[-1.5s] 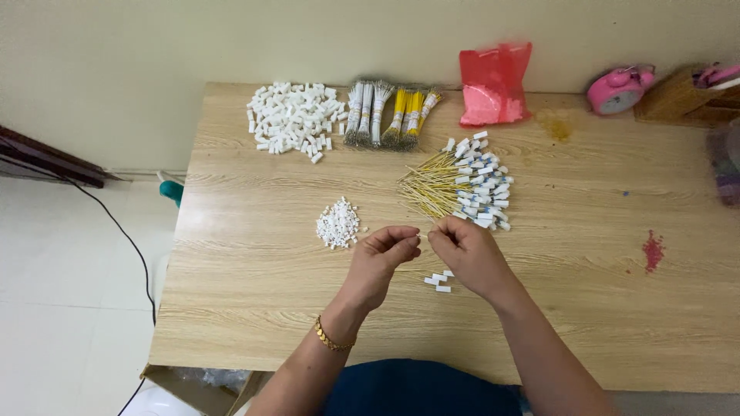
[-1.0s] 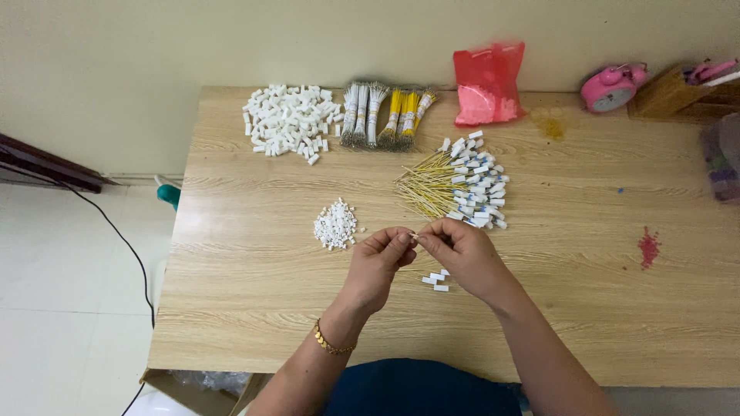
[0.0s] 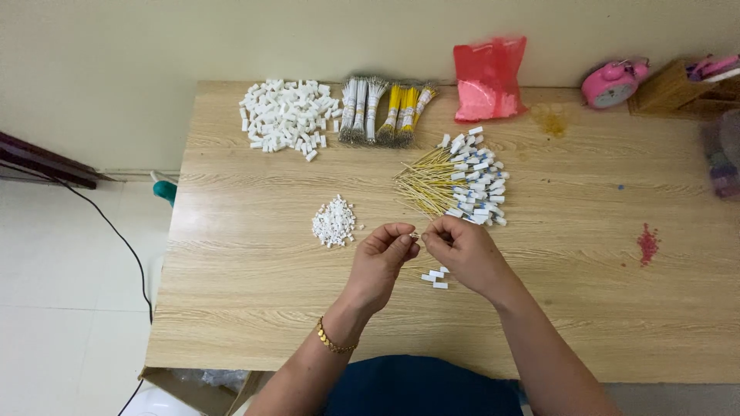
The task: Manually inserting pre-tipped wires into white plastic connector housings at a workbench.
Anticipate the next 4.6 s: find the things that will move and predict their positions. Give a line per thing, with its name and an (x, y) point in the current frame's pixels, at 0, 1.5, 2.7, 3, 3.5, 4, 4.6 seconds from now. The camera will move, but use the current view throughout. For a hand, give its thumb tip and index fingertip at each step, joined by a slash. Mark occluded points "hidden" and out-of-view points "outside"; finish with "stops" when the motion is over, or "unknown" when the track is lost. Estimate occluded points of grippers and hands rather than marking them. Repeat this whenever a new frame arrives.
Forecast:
yellow wire with white sleeve: (425, 238) (413, 257) (419, 265) (419, 265) hidden hidden hidden
yellow wire with white sleeve: hidden hidden (443, 231) (440, 230) (422, 236) stops
left hand: (406, 238)/(411, 231) (400, 256)/(406, 254) (441, 236)/(440, 231) (405, 240)/(404, 239) (409, 242)/(413, 240) (404, 233)/(411, 235) (404, 237)/(405, 232)
right hand: (427, 238)/(429, 244) (414, 251)/(418, 256) (460, 245)/(466, 230) (487, 231)/(489, 217) (421, 239)/(422, 236) stops

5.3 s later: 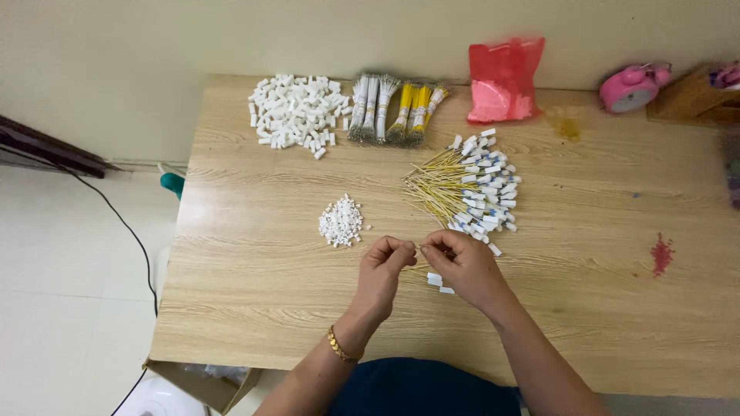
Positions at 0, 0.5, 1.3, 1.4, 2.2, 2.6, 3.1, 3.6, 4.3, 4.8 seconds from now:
yellow wire with white sleeve: (430, 247) (436, 243) (434, 237) (433, 238) (436, 244) (440, 246) (436, 248) (435, 247) (422, 253) (416, 269)
small white connector housing: hidden hidden hidden (404, 229) (417, 242) (416, 244) (418, 246) (420, 244) hidden hidden
left hand: (408, 245)/(409, 253) (361, 213)/(359, 208) (389, 222)/(390, 221) (399, 232)/(401, 230) (407, 239)/(420, 237) (408, 241)/(421, 238) (410, 243)/(421, 240) (412, 243)/(422, 240) (400, 257)/(403, 254) (388, 269)/(388, 266)
right hand: (426, 250)/(426, 248) (429, 246)/(428, 249) (428, 237)/(427, 241) (428, 238)/(426, 242) (432, 246)/(436, 252) (431, 249)/(435, 252) (429, 250)/(435, 251) (430, 248)/(436, 251) (429, 245)/(435, 250) (475, 204)/(474, 197)

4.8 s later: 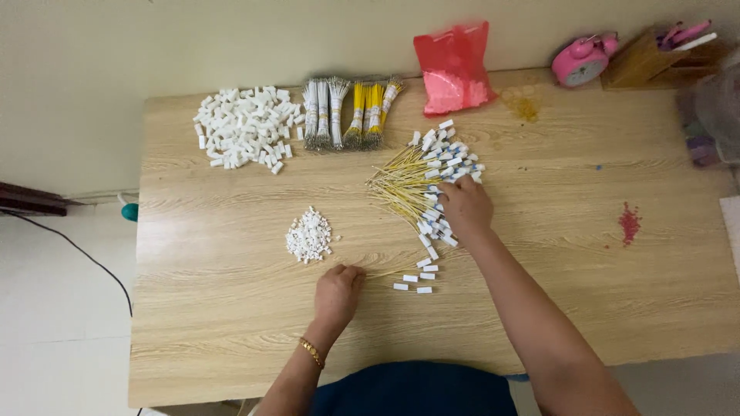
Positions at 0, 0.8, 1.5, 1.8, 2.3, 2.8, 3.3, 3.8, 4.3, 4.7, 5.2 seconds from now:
yellow wire with white sleeve: hidden (410, 216) (403, 243) (391, 253) (398, 249) (402, 252) (412, 247) (412, 247) (401, 253) stops
left hand: (361, 276)/(361, 273) (381, 286)/(382, 274) (367, 255)/(372, 254) (380, 258)/(384, 254) (377, 257)/(384, 251) (378, 256)/(384, 255) (325, 255)/(323, 246) (341, 238)/(337, 238) (369, 252)/(379, 244) (371, 253)/(380, 246) (377, 257)/(385, 250)
right hand: (442, 196)/(440, 189) (434, 234)/(442, 227) (452, 241)/(457, 230) (383, 264)/(385, 251) (392, 254)/(392, 251) (389, 255)/(390, 253) (402, 250)/(404, 252) (403, 250)/(406, 253) (392, 253)/(397, 258) (394, 258)/(398, 262) (392, 261)/(397, 262)

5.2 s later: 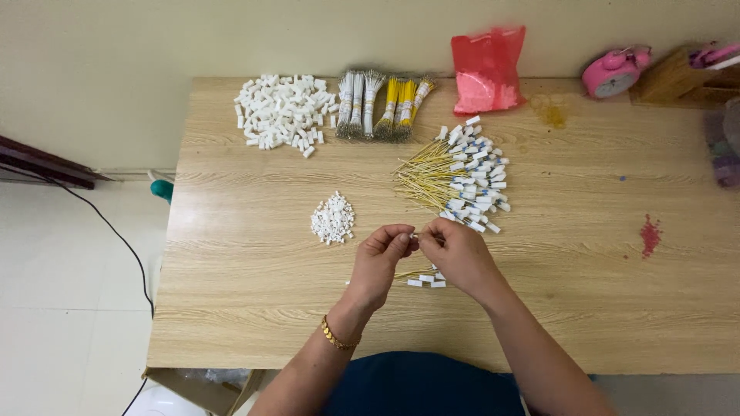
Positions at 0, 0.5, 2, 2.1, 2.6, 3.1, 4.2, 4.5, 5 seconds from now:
yellow wire with white sleeve: (428, 238) (415, 249) hidden hidden hidden hidden hidden hidden hidden
yellow wire with white sleeve: hidden hidden (434, 232) (432, 231) (425, 238) stops
left hand: (405, 237)/(413, 232) (399, 249)/(404, 247) (402, 243)/(401, 243) (408, 243)/(407, 241) (407, 242)/(414, 241) (403, 247)/(403, 245) (381, 234)/(380, 231) (392, 236)/(399, 231) (401, 242)/(407, 245)
right hand: (421, 240)/(424, 242) (410, 251)/(414, 257) (480, 218)/(487, 202) (442, 232)/(443, 217) (424, 241)/(425, 242) (418, 248)/(421, 246) stops

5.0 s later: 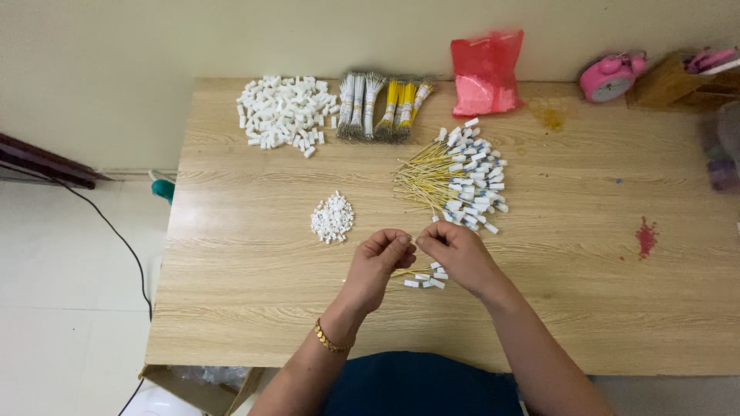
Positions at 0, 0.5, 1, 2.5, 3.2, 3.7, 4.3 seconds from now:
yellow wire with white sleeve: (425, 239) (425, 239) (427, 240) (422, 246) (408, 281) (402, 289) (402, 289)
yellow wire with white sleeve: hidden hidden hidden hidden (420, 200) (435, 208) (396, 189)
small white connector housing: (412, 240) (412, 240) (409, 238) hidden hidden hidden (363, 295)
left hand: (402, 238)/(408, 242) (404, 237)/(409, 242) (398, 237)/(406, 234) (405, 247)/(412, 245) (379, 268)/(377, 265) (437, 230)/(441, 204) (390, 191)/(395, 185)
right hand: (421, 240)/(421, 247) (421, 241)/(424, 246) (425, 240)/(427, 248) (416, 246)/(423, 251) (431, 232)/(444, 226) (456, 230)/(460, 228) (437, 228)/(439, 208)

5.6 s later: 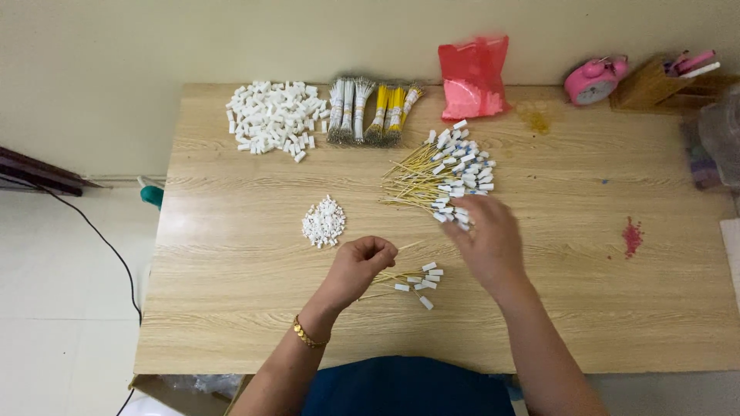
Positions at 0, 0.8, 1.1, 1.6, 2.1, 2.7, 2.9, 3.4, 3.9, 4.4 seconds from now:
yellow wire with white sleeve: (414, 243) (409, 247) (411, 247) (407, 258) (417, 253) (412, 245) (413, 245) (413, 245) (412, 249) (411, 251)
left hand: (394, 251)/(395, 254) (392, 249)/(400, 248) (391, 248)/(399, 248) (389, 258)/(392, 260) (336, 245)/(334, 239) (377, 245)/(377, 242) (385, 246)/(390, 238) (386, 249)/(392, 241) (391, 251)/(397, 245) (394, 254)/(399, 251)
right hand: (443, 222)/(456, 202) (406, 248)/(409, 252) (407, 247)/(409, 250) (402, 260)/(403, 262) (407, 257)/(411, 263) (404, 248)/(407, 254) (407, 246)/(411, 253) (408, 249)/(413, 254) (407, 252)/(414, 258) (404, 254)/(408, 258)

